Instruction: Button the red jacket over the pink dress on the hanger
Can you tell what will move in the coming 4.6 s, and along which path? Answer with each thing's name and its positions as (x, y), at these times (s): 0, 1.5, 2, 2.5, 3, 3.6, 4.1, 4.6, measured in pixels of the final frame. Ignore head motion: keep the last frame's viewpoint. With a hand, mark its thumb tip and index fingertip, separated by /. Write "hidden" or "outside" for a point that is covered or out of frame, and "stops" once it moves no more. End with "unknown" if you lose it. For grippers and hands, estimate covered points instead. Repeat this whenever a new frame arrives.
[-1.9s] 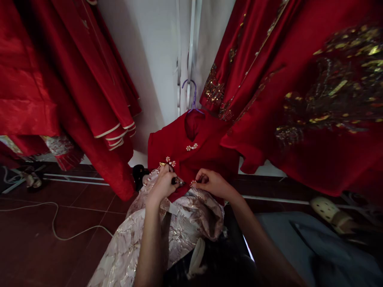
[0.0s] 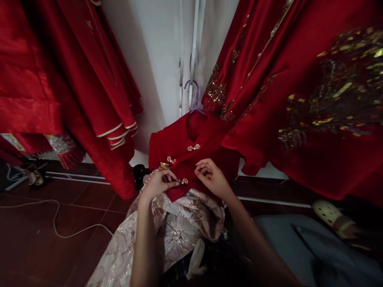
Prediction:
red jacket with flower clasps: (190, 153) (191, 152) (191, 153) (192, 153) (192, 154) (201, 157) (206, 159) (209, 161)
left hand: (179, 185)/(176, 181) (186, 177)/(183, 178) (188, 179)/(182, 177) (169, 160)/(173, 165) (174, 164)/(173, 163) (198, 152)/(195, 146) (203, 152)/(202, 151) (187, 143)/(185, 129)
right hand: (197, 172)/(198, 166) (187, 180)/(191, 178) (189, 180)/(192, 178) (197, 185)/(197, 182) (195, 194)/(195, 190) (213, 206)/(208, 201) (213, 184)/(208, 182) (196, 126)/(206, 127)

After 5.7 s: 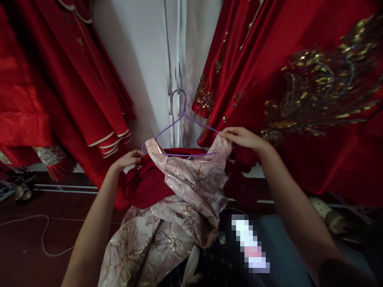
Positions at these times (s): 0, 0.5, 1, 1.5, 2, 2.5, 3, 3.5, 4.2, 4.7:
red jacket with flower clasps: (153, 182) (145, 186) (145, 186) (145, 186) (145, 186) (145, 186) (145, 186) (145, 186) (145, 186) (147, 189)
left hand: (142, 155)/(143, 149) (152, 142)/(153, 143) (163, 160)/(164, 160) (183, 165)/(183, 166) (181, 167)/(184, 166) (193, 162)/(197, 163) (144, 156)/(147, 156) (142, 156)/(145, 156) (148, 143)/(152, 142) (148, 171)/(147, 170)
right hand: (220, 134)/(219, 139) (224, 130)/(225, 133) (213, 157)/(214, 159) (228, 131)/(229, 132) (244, 130)/(247, 132) (216, 129)/(216, 130) (220, 124)/(221, 125) (221, 123)/(223, 124) (216, 128)/(218, 129) (215, 129)/(217, 131)

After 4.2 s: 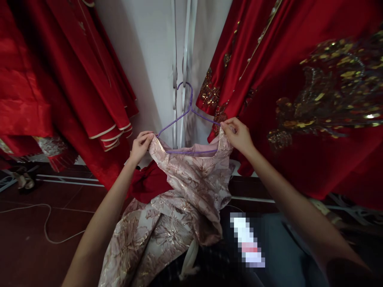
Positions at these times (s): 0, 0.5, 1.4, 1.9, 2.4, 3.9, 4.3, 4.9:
red jacket with flower clasps: (150, 183) (149, 184) (164, 161) (172, 159) (162, 161) (162, 155) (183, 150) (189, 145)
pink brocade dress: (180, 207) (178, 207) (185, 207) (186, 209) (172, 222) stops
left hand: (151, 138)/(155, 137) (150, 166)/(148, 165) (165, 124)/(161, 127) (176, 118)/(175, 126) (171, 127)/(167, 133) (167, 131)/(165, 136) (167, 132)/(165, 136) (168, 141)/(164, 140)
right hand: (222, 124)/(223, 127) (221, 126)/(222, 128) (227, 126)/(230, 131) (223, 131)/(225, 135) (199, 139)/(201, 143) unknown

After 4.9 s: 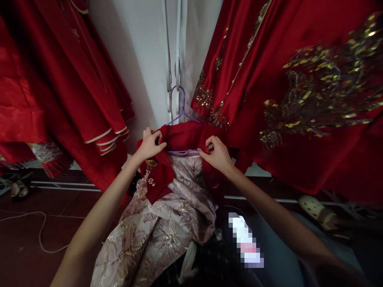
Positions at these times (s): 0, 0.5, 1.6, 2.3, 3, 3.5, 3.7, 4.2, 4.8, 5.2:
red jacket with flower clasps: (181, 147) (185, 160) (183, 158) (183, 158) (184, 151) (183, 158) stops
left hand: (164, 144)/(160, 142) (182, 159)/(181, 154) (181, 161)/(180, 159) (183, 157)/(186, 155) (188, 166)/(190, 156) (153, 173)/(153, 169) (157, 172)/(156, 167) (160, 170)/(159, 165) (159, 173)/(159, 167) (155, 190)/(160, 183)
right hand: (202, 150)/(206, 148) (182, 151)/(181, 149) (186, 159)/(183, 151) (185, 163)/(182, 144) (207, 169)/(206, 159) (174, 176)/(177, 161) (165, 169)/(166, 159) (165, 166)/(164, 157) (167, 166)/(164, 160) (188, 174)/(186, 174)

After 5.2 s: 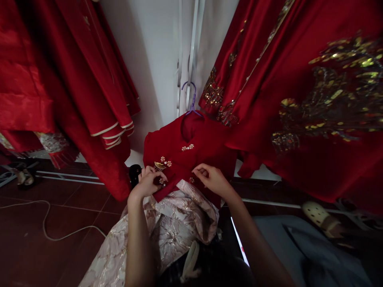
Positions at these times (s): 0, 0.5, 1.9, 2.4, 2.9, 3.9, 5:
left hand: (160, 186)/(165, 181) (164, 180)/(164, 180) (167, 182)/(168, 180) (168, 184)/(165, 178) (169, 184)/(166, 181) (166, 161)/(167, 164) (191, 154)/(191, 151)
right hand: (195, 173)/(193, 173) (190, 186)/(193, 180) (171, 179)/(172, 177) (178, 180)/(178, 176) (178, 180)/(176, 178) (183, 188)/(181, 188) (204, 204)/(200, 202)

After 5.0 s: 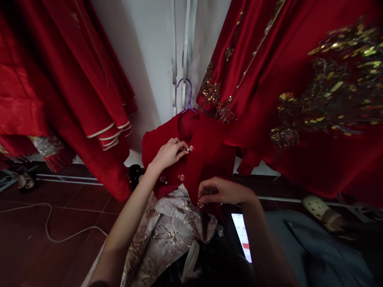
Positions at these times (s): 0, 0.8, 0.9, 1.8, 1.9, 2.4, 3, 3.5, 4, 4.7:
red jacket with flower clasps: (189, 158) (189, 159) (188, 159) (161, 164) (150, 177) stops
pink brocade dress: (169, 231) (169, 231) (169, 231) (179, 206) (178, 206) (178, 205) (175, 211) (181, 211) (178, 209) (185, 209)
left hand: (189, 153)/(189, 149) (174, 139)/(179, 126) (169, 137)/(172, 122) unknown
right hand: (202, 204)/(198, 202) (182, 133)/(184, 132) (179, 132)/(190, 130) (230, 126)/(234, 138) (232, 126)/(231, 136) (232, 128)/(230, 128) (231, 160)/(228, 159) (227, 131)/(227, 133) (246, 130)/(245, 131) (233, 122)/(230, 126)

